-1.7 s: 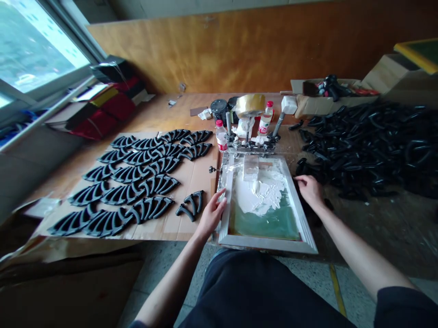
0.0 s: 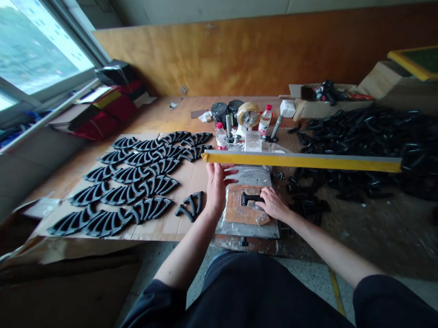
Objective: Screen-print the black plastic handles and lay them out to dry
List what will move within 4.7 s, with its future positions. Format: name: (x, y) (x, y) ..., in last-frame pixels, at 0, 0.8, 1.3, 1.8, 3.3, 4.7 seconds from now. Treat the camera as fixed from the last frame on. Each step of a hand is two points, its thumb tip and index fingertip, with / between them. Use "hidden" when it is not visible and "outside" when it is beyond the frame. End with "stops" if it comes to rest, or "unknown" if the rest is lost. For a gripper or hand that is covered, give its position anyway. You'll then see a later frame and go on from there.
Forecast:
hinged screen-printing frame: (287, 159) (287, 153) (293, 152) (263, 203) (280, 183) (247, 151)
black plastic handle: (252, 198) (178, 218) (175, 219) (175, 219) (175, 219) hidden
nested bunch of black handles: (192, 206) (192, 206) (192, 206) (192, 206) (192, 206) (177, 207)
left hand: (220, 166)/(230, 165) (186, 217)/(189, 227) (208, 154)/(219, 153) (222, 200)/(225, 194) (209, 166)/(224, 167) unknown
right hand: (259, 198)/(263, 197) (288, 195)/(282, 186) (254, 199)/(256, 195) (292, 183)/(290, 181) (293, 149)/(292, 149) (197, 210)/(199, 204)

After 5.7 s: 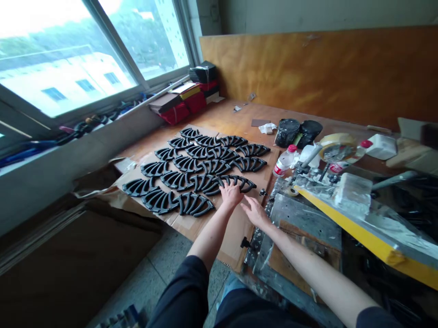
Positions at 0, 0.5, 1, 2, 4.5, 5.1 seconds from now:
hinged screen-printing frame: (366, 223) (366, 223) (366, 223) (349, 278) (371, 218) (382, 214)
nested bunch of black handles: (236, 183) (257, 179) (273, 204) stops
black plastic handle: hidden hidden hidden hidden (251, 226) outside
black plastic handle: hidden hidden hidden hidden (391, 275) (332, 279)
left hand: (244, 193)/(240, 190) (249, 190)/(244, 180) (255, 215)/(253, 210) (298, 239)/(298, 236) (249, 227)/(243, 231) (310, 205)/(305, 208)
right hand: (242, 204)/(243, 195) (345, 248)/(340, 239) (378, 273)/(376, 258) (394, 277)/(375, 265) (369, 273)/(378, 272) (309, 259)/(311, 257)

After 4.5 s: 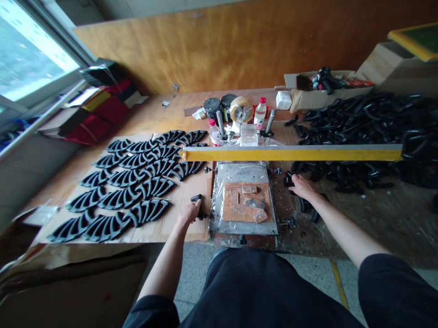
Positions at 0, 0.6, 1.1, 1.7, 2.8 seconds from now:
hinged screen-printing frame: (281, 152) (282, 146) (260, 198) (256, 196) (290, 143)
ink-covered squeegee: (249, 136) (249, 136) (249, 136) (249, 208) hidden
black plastic handle: (197, 200) (186, 214) (186, 214) (186, 214) hidden
black plastic handle: (289, 180) (243, 200) hidden hidden (244, 199)
left hand: (203, 202)/(201, 209) (203, 157)/(211, 163) (220, 196)/(222, 189) (225, 202)/(222, 194) (203, 151)/(216, 152)
right hand: (290, 188)/(293, 184) (246, 199)/(247, 197) unknown

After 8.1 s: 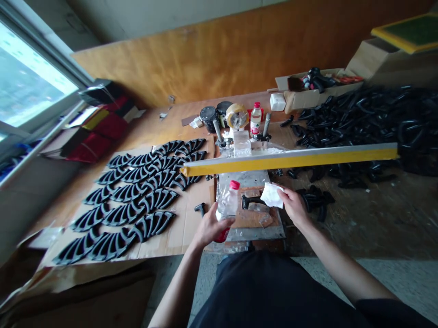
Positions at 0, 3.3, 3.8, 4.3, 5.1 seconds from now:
black plastic handle: (252, 200) (252, 200) (253, 201) (255, 201) (296, 197)
right hand: (275, 191)/(271, 187) (281, 189)/(276, 189) (280, 142)/(277, 137) (266, 198)/(264, 192) (311, 192)/(306, 189)

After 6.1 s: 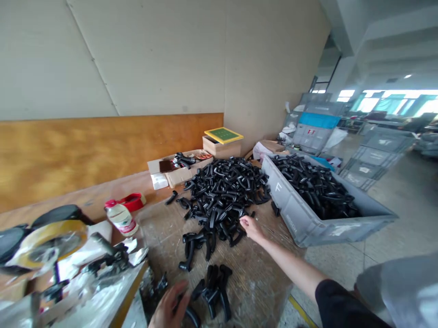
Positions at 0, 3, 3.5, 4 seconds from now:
heap of black handles: (222, 191) (222, 196) (220, 223) (223, 243)
right hand: (242, 222)/(239, 222) (234, 182)/(233, 184) (230, 201)/(231, 202) (233, 218)/(227, 214)

